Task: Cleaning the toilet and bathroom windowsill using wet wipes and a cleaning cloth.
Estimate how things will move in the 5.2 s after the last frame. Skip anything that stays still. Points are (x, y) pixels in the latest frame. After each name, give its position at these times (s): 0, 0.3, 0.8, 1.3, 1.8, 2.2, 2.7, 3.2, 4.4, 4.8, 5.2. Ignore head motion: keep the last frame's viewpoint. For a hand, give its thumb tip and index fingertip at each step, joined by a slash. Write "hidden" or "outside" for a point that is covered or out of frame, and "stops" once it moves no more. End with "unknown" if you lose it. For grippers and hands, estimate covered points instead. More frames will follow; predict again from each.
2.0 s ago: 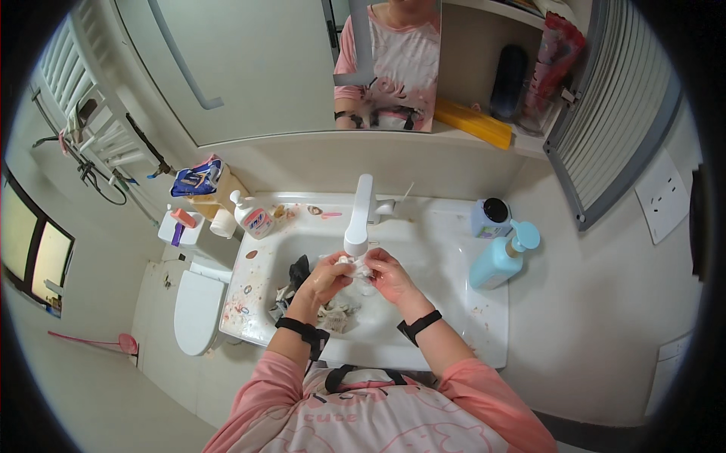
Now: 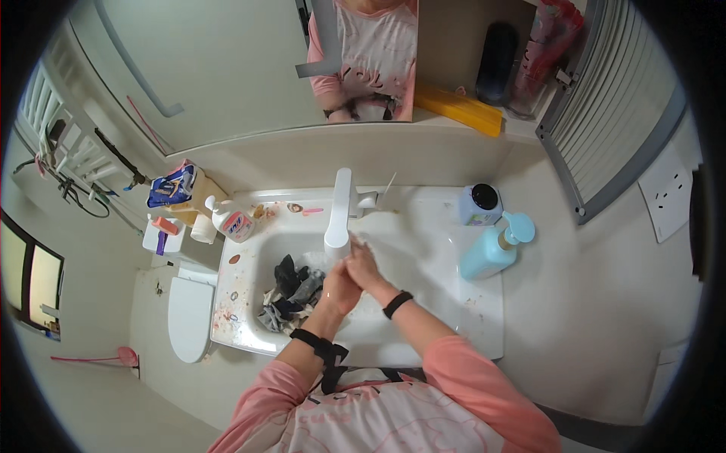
white wet wipe: hidden hidden hidden hidden hidden hidden (282, 304) (155, 363) (110, 322) (97, 322) (95, 305)
left hand: (332, 255)/(351, 250) (326, 254)/(343, 250) (326, 249)/(340, 243) (339, 243)/(346, 239) (331, 248)/(329, 262) (333, 267)/(333, 276) (254, 298)/(265, 285) (149, 364)/(151, 358) (106, 324)/(111, 321) (96, 328)/(99, 329) (88, 313)/(91, 313)
right hand: (336, 263)/(333, 245) (328, 265)/(327, 245) (337, 271)/(334, 246) (386, 195)/(396, 185) (375, 214)/(376, 205) (365, 263)/(361, 261) (274, 305)/(270, 298) (153, 357)/(153, 354) (110, 318)/(111, 318) (96, 315)/(96, 316) (94, 297)/(95, 299)

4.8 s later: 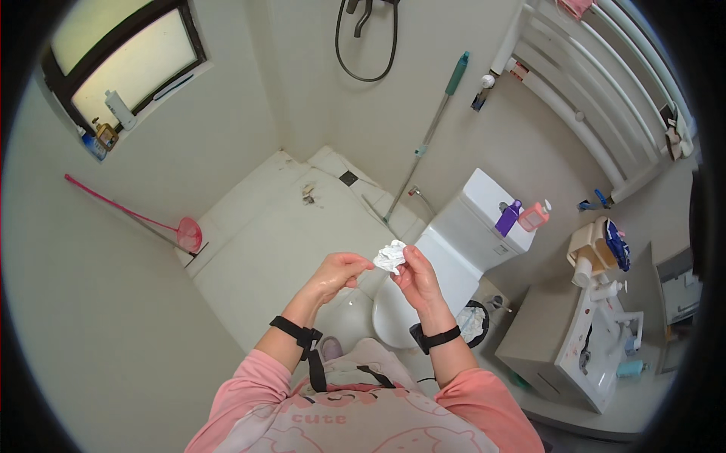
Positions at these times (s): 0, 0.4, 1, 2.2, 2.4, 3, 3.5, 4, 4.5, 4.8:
white wet wipe: (390, 257) (387, 217) (381, 165) (322, 86) (329, 84) (319, 96) (322, 91) (307, 86) (326, 85) (326, 94)
left hand: (367, 262)/(370, 267) (339, 210)/(344, 215) (325, 127)/(329, 130) (265, 98)/(267, 102) (250, 105)/(249, 106) (280, 97)/(282, 97) (280, 76)/(292, 85) (276, 69)/(295, 82) (264, 98)/(265, 104) (284, 105)/(283, 103)
right hand: (408, 248)/(401, 248) (403, 206)/(394, 206) (395, 164)/(391, 165) (306, 91)/(309, 94) (315, 90)/(318, 93) (313, 95)/(318, 95) (312, 95)/(316, 86) (295, 86)/(301, 86) (318, 85)/(322, 87) (320, 95)/(325, 94)

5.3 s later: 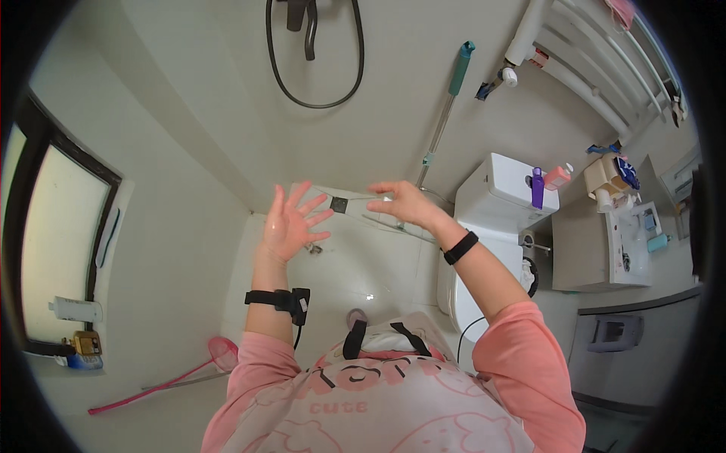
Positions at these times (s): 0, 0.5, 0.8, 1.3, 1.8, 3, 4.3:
white wet wipe: (387, 199) (390, 196) (384, 204) (393, 225) (362, 197) (307, 170) (487, 189)
left hand: (276, 183)/(310, 183) (272, 190)/(280, 188) (280, 204)/(281, 202) (253, 210)/(257, 207) (234, 181)/(239, 185) (239, 162)/(247, 166) (482, 163)/(480, 162)
right hand: (371, 207)/(370, 179) (364, 176)/(348, 167) (368, 207)/(372, 194) (385, 216)/(385, 220) (347, 182)/(345, 190) (300, 156)/(297, 166) (504, 206)/(502, 205)

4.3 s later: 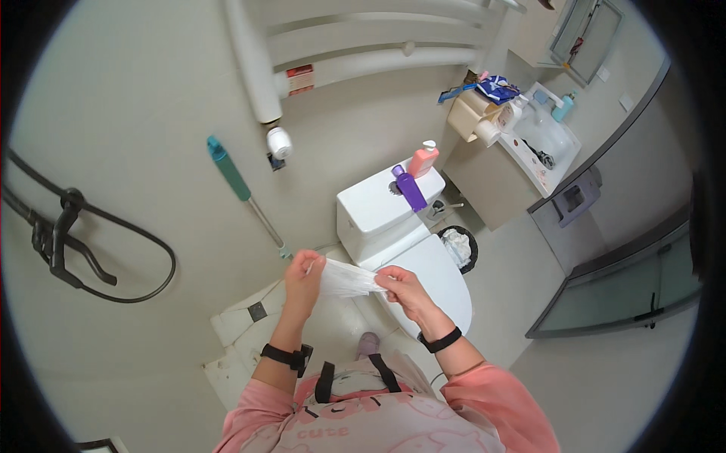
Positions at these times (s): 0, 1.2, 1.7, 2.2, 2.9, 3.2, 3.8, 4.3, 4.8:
white wet wipe: (347, 279) (362, 199) (370, 222) (388, 235) (396, 218) (379, 234) (405, 201) (424, 197) (428, 203)
purple bottle: (410, 189) (410, 189) (410, 189) (410, 189) (399, 193) (379, 201) (378, 200) (369, 198) (383, 206)
left hand: (322, 258)/(320, 259) (342, 216)/(342, 202) (355, 214)/(358, 198) (366, 226)/(370, 209) (378, 203)/(372, 192) (366, 208)/(362, 186) (369, 219)/(374, 194) (368, 221)/(373, 198) (381, 229)/(384, 206)
right hand: (377, 279)/(376, 275) (349, 219)/(357, 200) (369, 229)/(367, 219) (392, 227)/(389, 228) (399, 212)/(397, 215) (380, 227)/(380, 226) (401, 212)/(401, 198) (416, 205)/(419, 196) (417, 204)/(418, 204)

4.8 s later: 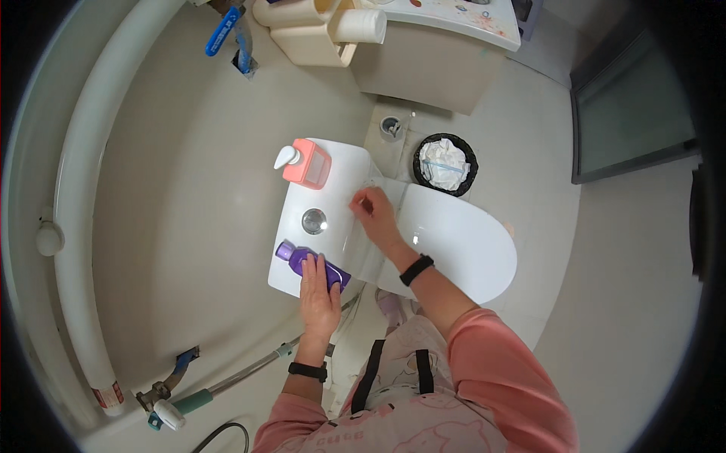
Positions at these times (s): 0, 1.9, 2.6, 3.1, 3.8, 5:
white wet wipe: (364, 195) (379, 225) (377, 249) (373, 261) (357, 251) (370, 257)
left hand: (338, 284)/(318, 258) (376, 285)/(367, 269) (374, 279)/(368, 275) (363, 284)/(365, 281) (348, 288)/(354, 284) (339, 308)/(348, 303)
right hand: (352, 210)/(355, 208) (378, 242)/(382, 230) (386, 255)/(388, 244) (380, 274)/(379, 269) (359, 259)/(361, 253) (370, 269)/(369, 267)

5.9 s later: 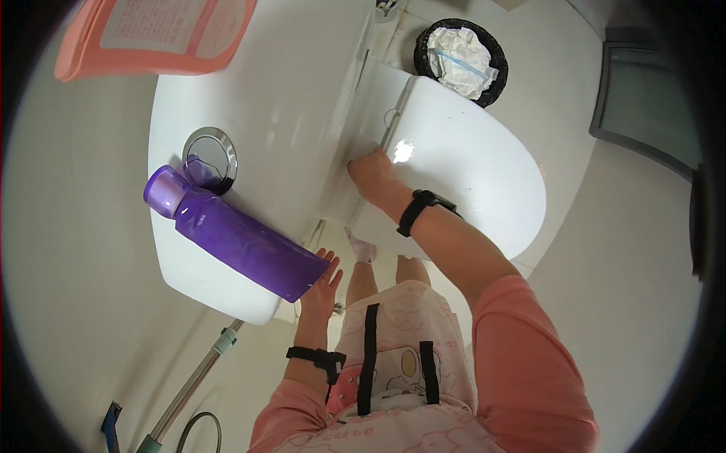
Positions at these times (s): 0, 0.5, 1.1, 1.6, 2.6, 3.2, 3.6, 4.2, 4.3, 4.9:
white wet wipe: hidden hidden hidden (335, 206) (425, 164) (413, 194) (410, 195) (528, 169) (516, 138) (528, 169)
left hand: (311, 260)/(322, 250) (309, 260)/(321, 249) (302, 269)/(313, 258) (304, 267)/(316, 257) (403, 251)/(394, 207) (402, 249)/(396, 203) (391, 249)/(390, 206) (423, 248)/(431, 205) (438, 246)/(445, 203) (451, 248)/(449, 204)
right hand: (363, 172)/(362, 173) (367, 199)/(362, 195) (328, 247)/(325, 246) (339, 215)/(334, 210) (426, 183)/(417, 160) (422, 180)/(420, 178) (422, 197)/(418, 192) (524, 175)/(525, 179) (521, 151)/(524, 157) (530, 178)/(538, 181)

